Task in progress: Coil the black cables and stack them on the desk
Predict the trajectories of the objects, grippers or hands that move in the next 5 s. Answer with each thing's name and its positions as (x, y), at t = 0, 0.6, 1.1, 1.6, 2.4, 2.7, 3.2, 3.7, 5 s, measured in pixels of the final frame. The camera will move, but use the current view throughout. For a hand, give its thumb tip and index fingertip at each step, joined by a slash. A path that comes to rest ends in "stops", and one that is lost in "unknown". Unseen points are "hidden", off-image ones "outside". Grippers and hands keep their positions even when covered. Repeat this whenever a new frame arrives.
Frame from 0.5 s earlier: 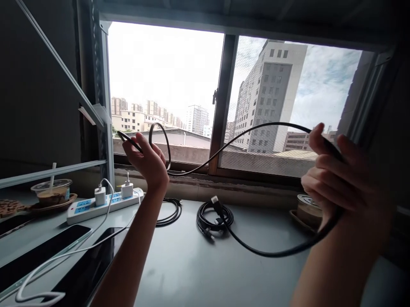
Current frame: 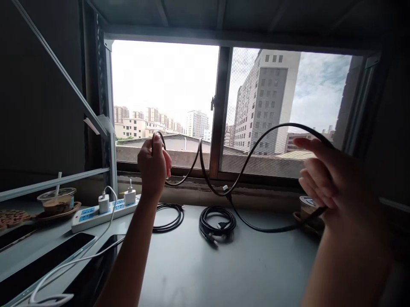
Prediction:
black HDMI cable: (227, 177) (239, 193) (239, 201) (244, 209) (268, 196) (264, 198) (257, 193) (244, 190) (259, 173)
left hand: (160, 136)/(165, 149) (220, 160)/(213, 156) (217, 149)/(230, 155) (229, 160)/(233, 165) (233, 161)/(230, 154) (244, 185)/(229, 163) (233, 169)/(237, 184) (223, 164)/(209, 183) (247, 192)/(252, 197)
right hand: (307, 143)/(292, 142) (255, 157)/(244, 159) (244, 161)/(244, 178) (233, 186)/(237, 188) (263, 164)/(264, 162) (260, 165)/(262, 162) (252, 167)/(255, 172) (246, 167)/(246, 172) (279, 151)/(274, 131)

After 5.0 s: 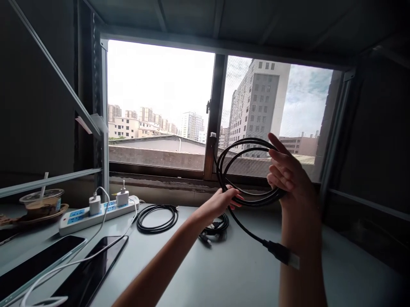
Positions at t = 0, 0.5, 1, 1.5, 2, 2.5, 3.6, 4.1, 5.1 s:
black HDMI cable: (250, 174) (239, 172) (235, 176) (233, 178) (231, 179) (233, 178) (221, 180) (229, 179) (220, 185)
left hand: (239, 192)/(244, 197) (226, 164)/(228, 178) (223, 163)/(218, 179) (233, 171)/(219, 184) (232, 174)/(215, 187) (236, 179)/(216, 193) (219, 156)/(195, 178) (228, 163)/(211, 184) (215, 153)/(206, 173)
right hand: (266, 154)/(263, 136) (251, 156)/(258, 145) (244, 162)/(251, 158) (239, 164)/(241, 157) (237, 166)/(236, 158) (239, 170)/(236, 168) (227, 163)/(226, 174) (234, 162)/(226, 172) (235, 155)/(230, 171)

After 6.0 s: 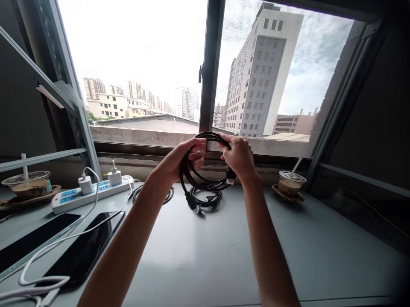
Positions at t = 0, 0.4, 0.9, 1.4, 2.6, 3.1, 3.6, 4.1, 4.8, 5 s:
black HDMI cable: (206, 163) (214, 159) (211, 168) (207, 192) (209, 193) (207, 195) stops
black HDMI cable: (152, 194) (152, 194) (152, 194) (152, 194) (152, 194) (152, 194) (152, 194) (150, 196) (174, 165) (169, 152)
left hand: (206, 141)/(199, 149) (201, 139)/(205, 144) (207, 148)/(202, 166) (200, 182)/(197, 189) (205, 191)/(206, 184) (203, 191)/(205, 184) (183, 182)/(185, 185) (175, 192)/(169, 194) (175, 138)/(176, 141) (187, 125)/(189, 129)
right hand: (220, 143)/(218, 134) (220, 141)/(224, 133) (217, 144)/(217, 148) (211, 177)/(213, 179) (207, 183)/(207, 181) (212, 184)/(212, 181) (228, 194)/(229, 191) (228, 194)/(229, 192) (200, 145)/(196, 158) (189, 133)/(181, 152)

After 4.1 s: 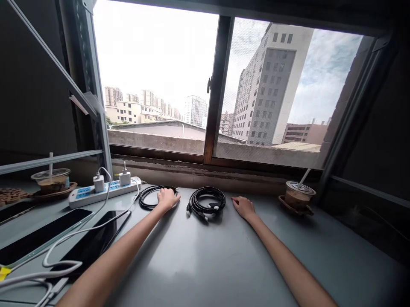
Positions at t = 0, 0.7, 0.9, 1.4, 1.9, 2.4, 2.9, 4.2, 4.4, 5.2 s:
black HDMI cable: (156, 197) (180, 168) (177, 156) (208, 147) (220, 154) (221, 167) (214, 177) (218, 159) (225, 162) (234, 149)
left hand: (179, 196)/(174, 197) (183, 143)/(183, 146) (194, 132)/(196, 136) (177, 126)/(184, 123) (151, 110)/(168, 138) (196, 140)/(204, 157) (233, 151)/(226, 175) (203, 131)/(191, 154) (211, 134)/(197, 158) (241, 175)/(251, 202)
right hand: (232, 202)/(233, 200) (205, 151)/(201, 163) (195, 139)/(188, 157) (250, 127)/(237, 125) (304, 124)/(302, 127) (277, 129)/(262, 128) (226, 145)/(217, 162) (231, 144)/(231, 144) (237, 139)/(232, 138) (245, 137)/(244, 125)

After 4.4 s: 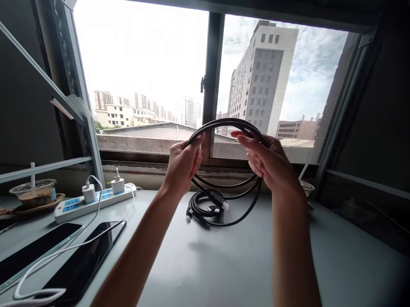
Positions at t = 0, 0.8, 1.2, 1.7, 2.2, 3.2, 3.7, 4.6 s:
black HDMI cable: (227, 164) (236, 151) (233, 138) (219, 150) (223, 144) (208, 147) (210, 152) (209, 200)
left hand: (208, 133)/(196, 161) (241, 176)/(254, 203) (214, 140)/(217, 157) (210, 141)/(185, 160) (206, 140)/(176, 162) (177, 115)/(167, 152) (182, 124)/(173, 152) (202, 192)/(199, 189)
right hand: (237, 138)/(231, 137) (247, 136)/(246, 122) (253, 133)/(258, 123) (232, 142)/(237, 128) (239, 134)/(229, 149) (216, 148)/(224, 163) (226, 143)/(228, 123) (221, 190)/(224, 192)

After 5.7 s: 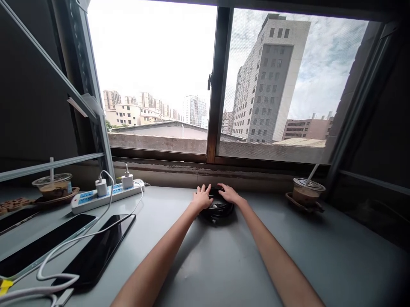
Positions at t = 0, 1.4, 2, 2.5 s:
left hand: (213, 199)/(210, 185) (191, 189)/(192, 188) (194, 188)/(194, 191) (194, 188)/(194, 194)
right hand: (218, 192)/(219, 187) (237, 198)/(240, 198) stops

